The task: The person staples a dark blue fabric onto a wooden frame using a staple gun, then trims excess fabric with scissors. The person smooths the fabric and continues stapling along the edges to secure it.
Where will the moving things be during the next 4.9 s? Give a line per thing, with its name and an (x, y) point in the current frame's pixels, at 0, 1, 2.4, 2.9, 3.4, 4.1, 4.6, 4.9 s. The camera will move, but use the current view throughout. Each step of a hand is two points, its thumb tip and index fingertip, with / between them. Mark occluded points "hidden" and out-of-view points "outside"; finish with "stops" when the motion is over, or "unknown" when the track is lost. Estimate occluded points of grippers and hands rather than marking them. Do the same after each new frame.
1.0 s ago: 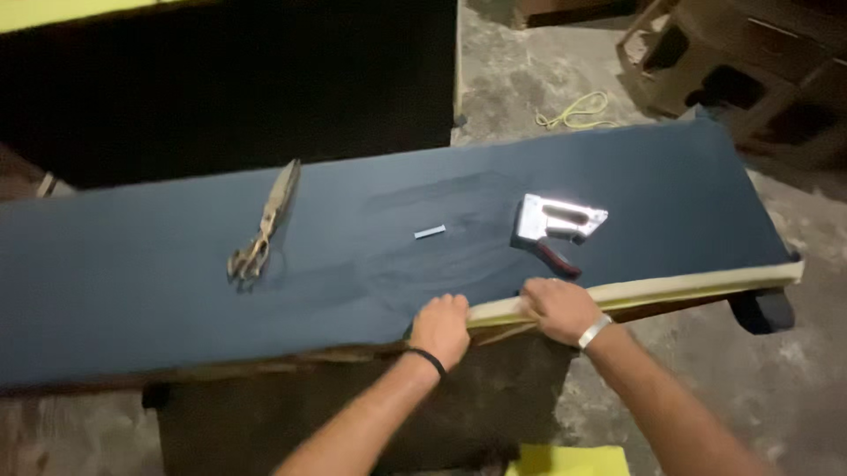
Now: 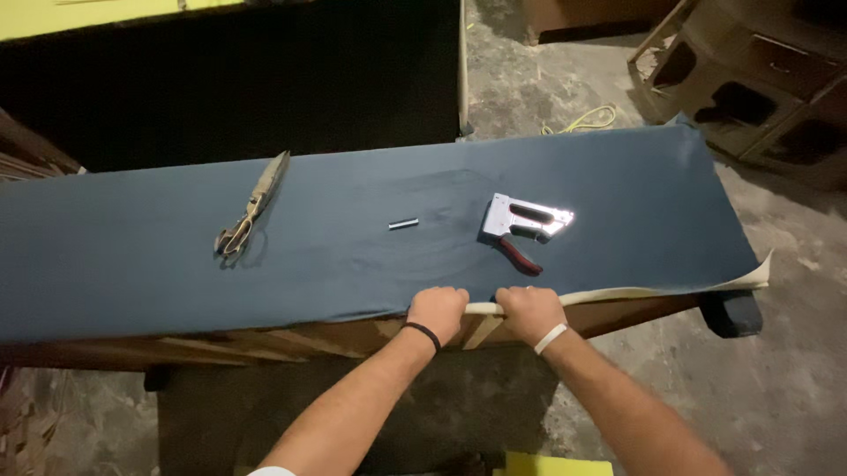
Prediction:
silver staple gun with red handle: (521, 226) (521, 226) (521, 226) (541, 216) (554, 342) (496, 339) (498, 339) (553, 274)
dark blue fabric: (384, 238) (467, 232) (423, 240) (418, 235) (435, 238) (428, 240) (430, 243) (394, 239)
left hand: (457, 310)/(457, 306) (426, 155)/(431, 143) (505, 308)/(532, 283) (491, 314)/(513, 309) (491, 312)/(519, 309) (489, 308)/(534, 302) (491, 309)/(537, 296) (487, 326)/(522, 287)
right hand: (501, 309)/(507, 305) (515, 327)/(518, 322) (505, 309)/(512, 321) (524, 269)/(546, 212) (527, 352)/(542, 336) (482, 355)/(495, 335) (484, 349)/(499, 341) (505, 292)/(557, 273)

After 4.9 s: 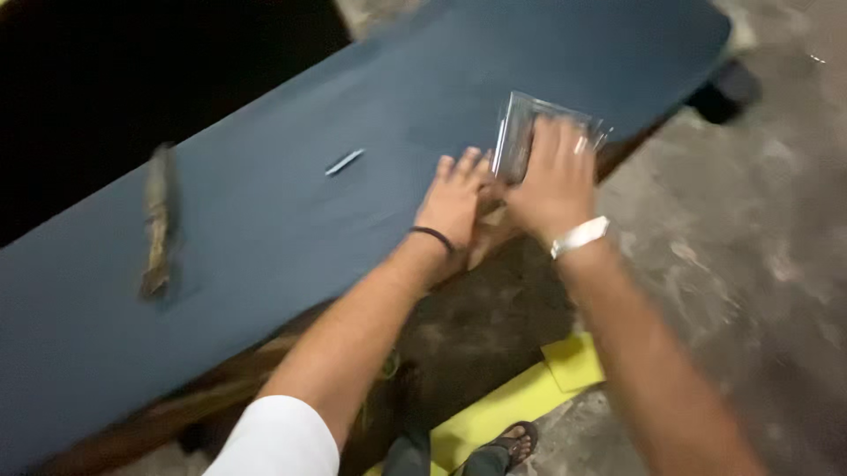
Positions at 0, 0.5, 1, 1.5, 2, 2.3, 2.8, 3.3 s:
silver staple gun with red handle: (536, 136) (502, 125) (502, 125) (502, 125) (502, 125) (502, 125) (487, 132) (403, 302)
dark blue fabric: (344, 185) (297, 213) (276, 227) (272, 227) (298, 214) (309, 203) (318, 206) (311, 223)
left hand: (489, 229)/(508, 168) (338, 289)/(341, 266) (348, 287)/(345, 284) (363, 293)/(353, 286) (384, 278)/(386, 230) (382, 282)/(384, 224) (379, 284)/(385, 227) (373, 287)/(381, 226)
right hand: (492, 183)/(541, 133) (401, 268)/(381, 246) (376, 263)/(374, 258) (377, 278)/(379, 280) (403, 282)/(407, 278) (404, 271)/(404, 274) (478, 195)/(497, 124) (409, 321)/(405, 293)

